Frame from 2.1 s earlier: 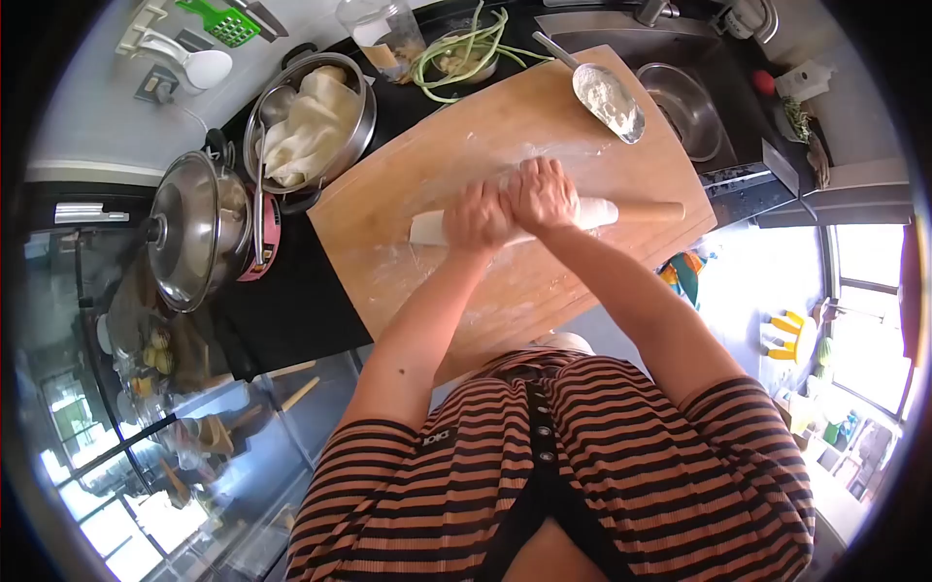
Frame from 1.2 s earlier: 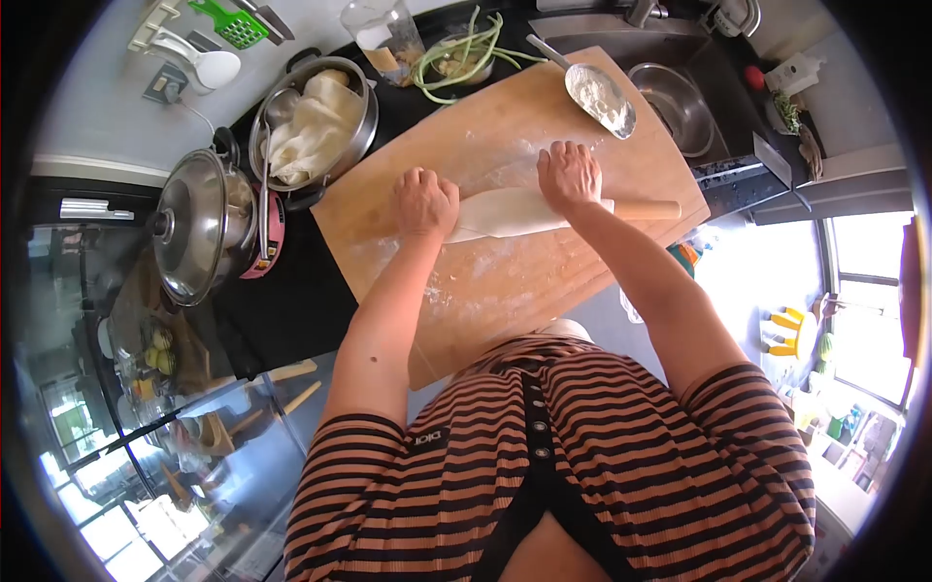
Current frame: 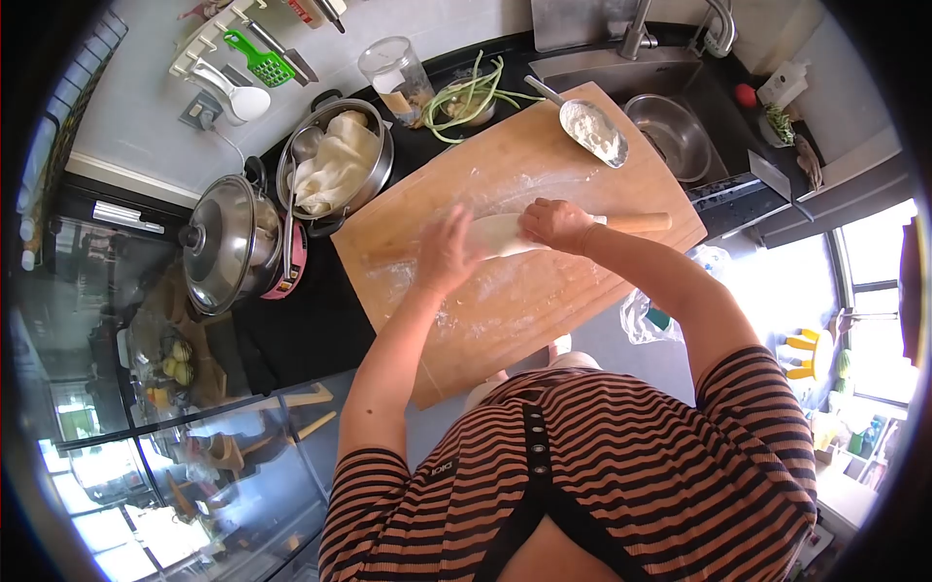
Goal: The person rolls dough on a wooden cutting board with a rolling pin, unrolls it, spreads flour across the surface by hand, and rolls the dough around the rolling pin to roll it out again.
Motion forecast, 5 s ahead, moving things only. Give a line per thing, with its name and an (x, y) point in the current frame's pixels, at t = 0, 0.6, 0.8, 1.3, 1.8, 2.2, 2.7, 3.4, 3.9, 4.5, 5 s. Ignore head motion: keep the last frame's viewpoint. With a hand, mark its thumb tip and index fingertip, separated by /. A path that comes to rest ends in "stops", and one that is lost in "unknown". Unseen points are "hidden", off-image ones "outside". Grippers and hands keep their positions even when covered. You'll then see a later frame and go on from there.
long wooden rolling pin: (517, 233) (543, 251) (545, 283) (551, 265) (548, 302) (580, 214) (555, 215) (566, 213) (626, 192) (589, 181) (576, 191)
sheet of dough: (501, 234) (502, 232) (516, 246) (493, 236) (498, 241) (481, 254) (518, 253) (514, 253) (510, 245) (512, 260) (510, 261)
left hand: (480, 242)/(466, 212) (498, 171)/(490, 181) (498, 171)/(491, 183) (429, 187)/(425, 202) (426, 209)/(417, 215) (410, 266)/(414, 273) (476, 283)/(460, 261) (464, 259)/(443, 229) (623, 262)/(617, 219) (469, 239)/(440, 214) (474, 255)/(438, 228)
right hand: (525, 235)/(530, 223) (547, 256)/(553, 216) (567, 309)/(559, 274) (590, 259)/(583, 247) (616, 288)/(611, 279) (668, 296)/(670, 286) (626, 316)/(629, 300) (598, 300)/(599, 278) (650, 303)/(653, 286) (644, 285)/(643, 266) (659, 291)/(657, 271)

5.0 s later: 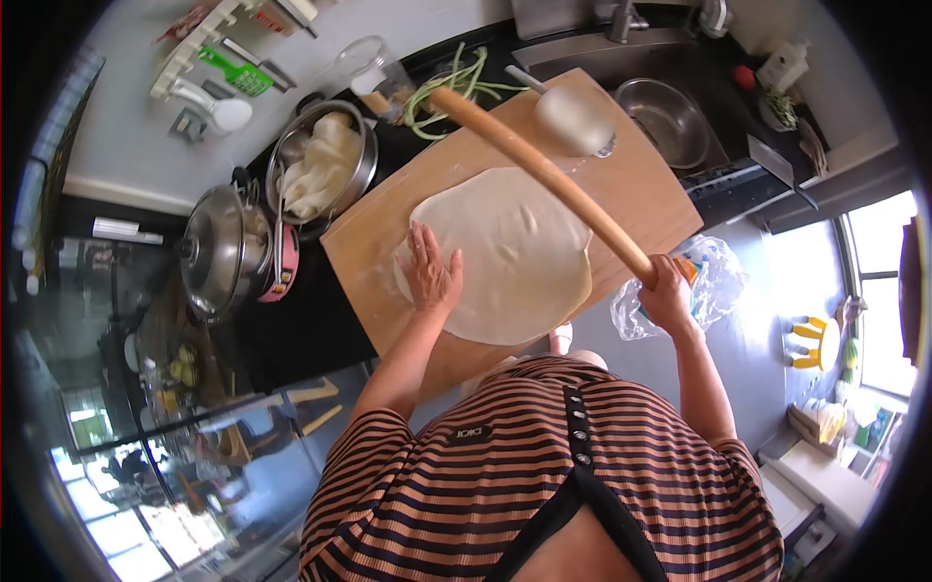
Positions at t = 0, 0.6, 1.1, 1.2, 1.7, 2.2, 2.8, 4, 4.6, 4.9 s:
long wooden rolling pin: (559, 183) (561, 191) (653, 178) (660, 176) (637, 163) (596, 180) (584, 196) (534, 239) (508, 275) (486, 259)
left hand: (457, 253)/(421, 227) (459, 234)/(435, 210) (594, 134)/(588, 126) (592, 134)/(586, 127) (509, 220)/(502, 207) (579, 266)/(569, 221) (549, 285)/(543, 239) (494, 270)/(482, 237) (489, 286)/(485, 263) (459, 276)/(454, 250)
right hand: (648, 287)/(646, 265) (641, 289)/(640, 268) (700, 302)/(705, 281) (704, 302)/(709, 283) (684, 286)/(687, 267) (655, 302)/(659, 285) (643, 321)/(648, 303) (612, 295)/(611, 281) (580, 292)/(592, 272) (565, 298)/(578, 301)

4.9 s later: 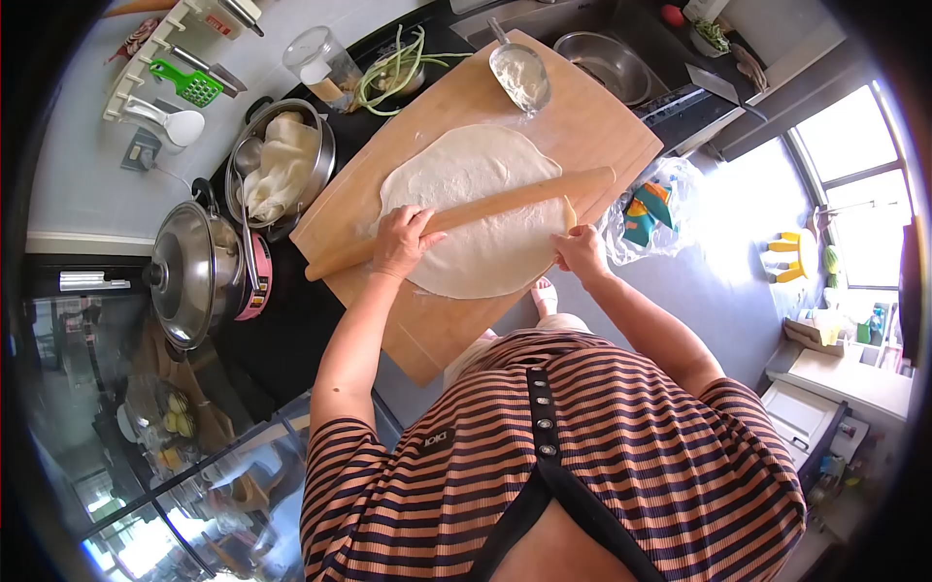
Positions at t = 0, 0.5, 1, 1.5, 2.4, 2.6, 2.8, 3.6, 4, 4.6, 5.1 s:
long wooden rolling pin: (466, 214) (472, 219) (475, 211) (479, 232) (472, 198) (466, 189) (478, 210) (478, 203) (468, 191) (460, 172) (466, 169)
sheet of dough: (476, 210) (472, 209) (468, 185) (467, 194) (464, 187) (462, 181) (469, 203) (477, 213) (463, 195) (457, 178) (458, 179)
left hand: (442, 237)/(432, 211) (459, 234)/(444, 205) (469, 235)/(451, 203) (477, 253)/(469, 218) (433, 200)/(416, 184) (425, 187)/(414, 191) (434, 208)/(424, 216) (472, 183)/(463, 178) (420, 212)/(387, 189) (455, 207)/(417, 200) (493, 205)/(453, 191)
right hand: (552, 236)/(565, 238) (532, 246)/(547, 262) (502, 191)/(509, 174) (502, 249)/(496, 215) (498, 172)/(509, 149) (499, 163)/(512, 154) (512, 183)/(526, 177) (468, 184)/(478, 174) (477, 185)/(480, 157) (471, 154)/(475, 128) (472, 155)/(475, 129)

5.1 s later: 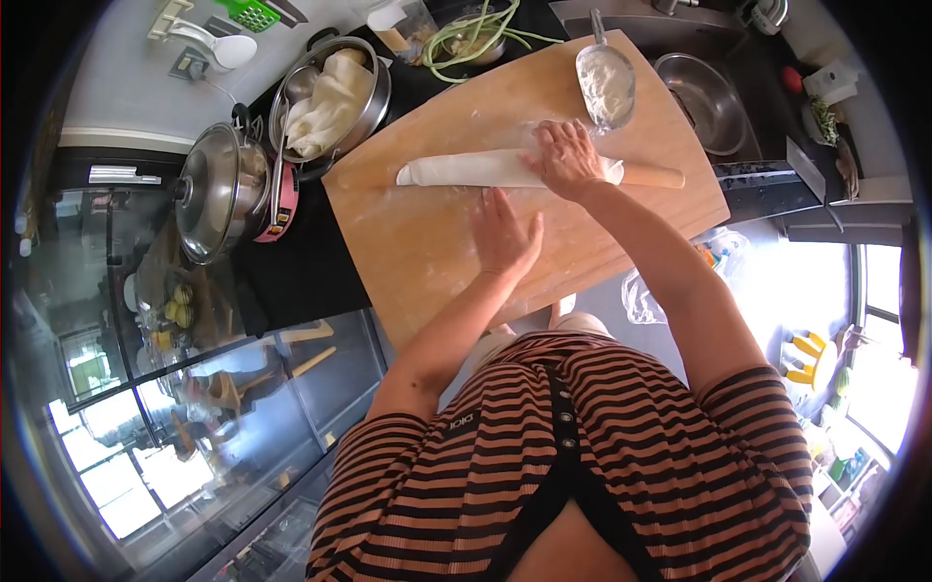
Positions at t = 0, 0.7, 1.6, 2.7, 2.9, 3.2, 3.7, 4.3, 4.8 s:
long wooden rolling pin: (513, 169) (498, 246) (505, 195) (507, 264) (507, 240) (507, 217) (507, 185) (506, 231) (506, 203)
sheet of dough: (507, 169) (495, 245) (504, 190) (505, 255) (507, 236) (504, 218) (505, 185) (506, 231) (503, 203)
left hand: (529, 216)/(492, 187) (432, 265)/(420, 232) (468, 189)/(450, 160) (470, 272)/(452, 253) (461, 231)/(452, 215) (503, 198)/(497, 189) (470, 163)/(463, 170) (456, 208)/(451, 210) (507, 181)/(502, 176)
right hand: (523, 157)/(537, 129) (560, 265)/(562, 229) (486, 328)/(467, 293) (561, 285)/(572, 249) (557, 228)/(570, 198) (506, 191)/(522, 173) (532, 154)/(545, 154) (562, 198)/(571, 197) (499, 178)/(510, 175)

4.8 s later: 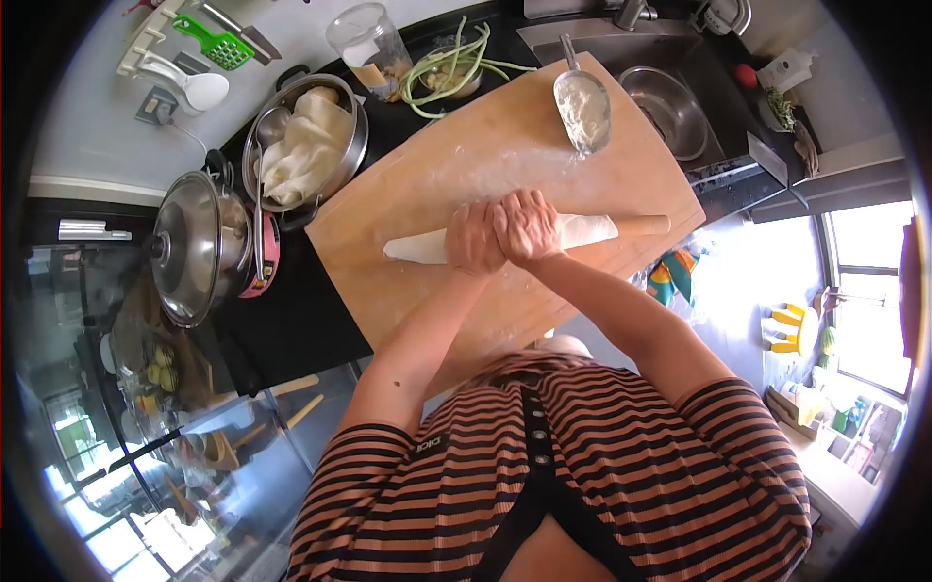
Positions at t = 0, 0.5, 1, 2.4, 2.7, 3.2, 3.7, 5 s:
long wooden rolling pin: (504, 237) (499, 223) (511, 256) (511, 233) (509, 232) (500, 230) (500, 236) (513, 283)
sheet of dough: (501, 237) (498, 221) (508, 256) (505, 233) (504, 233) (499, 230) (497, 236) (506, 283)
left hand: (503, 215)/(497, 211) (431, 213)/(422, 222) (443, 239)/(437, 238) (439, 200)/(430, 205) (500, 210)/(489, 204) (434, 222)/(424, 230) (432, 219)/(424, 220) (437, 190)/(419, 159)
right hand: (495, 213)/(504, 208) (543, 197)/(560, 197) (554, 213)/(566, 204) (552, 182)/(566, 174) (506, 210)/(518, 202) (549, 207)/(566, 202) (545, 188)/(561, 181) (557, 279)/(563, 243)

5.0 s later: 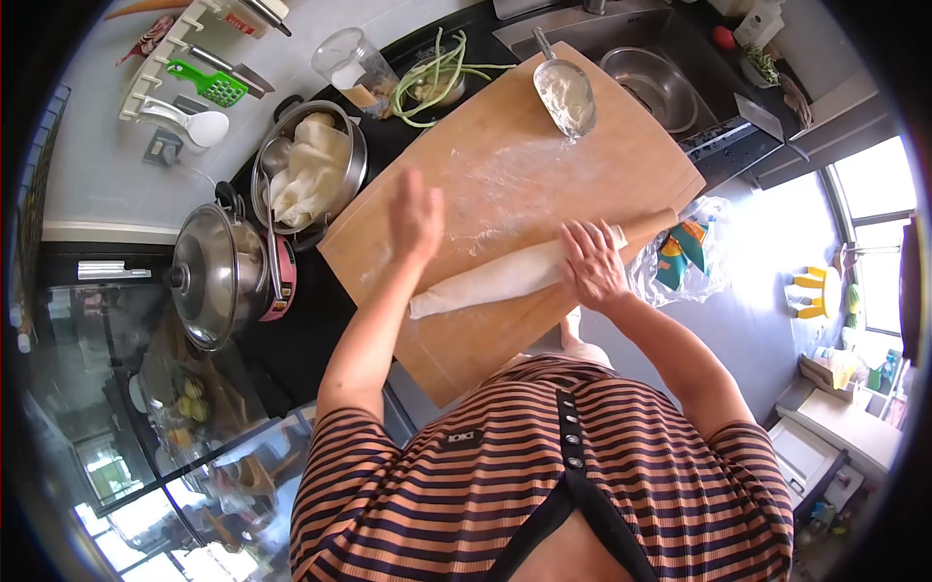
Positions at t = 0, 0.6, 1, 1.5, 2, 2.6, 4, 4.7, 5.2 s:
long wooden rolling pin: (521, 272) (493, 197) (505, 229) (510, 232) (511, 206) (528, 259) (523, 250) (510, 213) (521, 256)
sheet of dough: (514, 274) (486, 199) (501, 230) (507, 232) (508, 207) (525, 261) (520, 251) (508, 213) (518, 257)
left hand: (436, 192)/(414, 166) (395, 192)/(394, 197) (426, 235)/(423, 247) (430, 226)/(426, 236) (479, 180)/(474, 186) (458, 266)/(451, 274) (455, 242)/(449, 243) (473, 188)/(467, 196) (455, 262)/(448, 268)
right hand: (565, 262)/(565, 226) (540, 156)/(555, 142) (561, 200)/(577, 195) (568, 184)/(578, 181) (495, 162)/(508, 154) (572, 231)/(583, 226) (562, 202)/(576, 197) (516, 169)/(531, 165) (567, 222)/(581, 218)

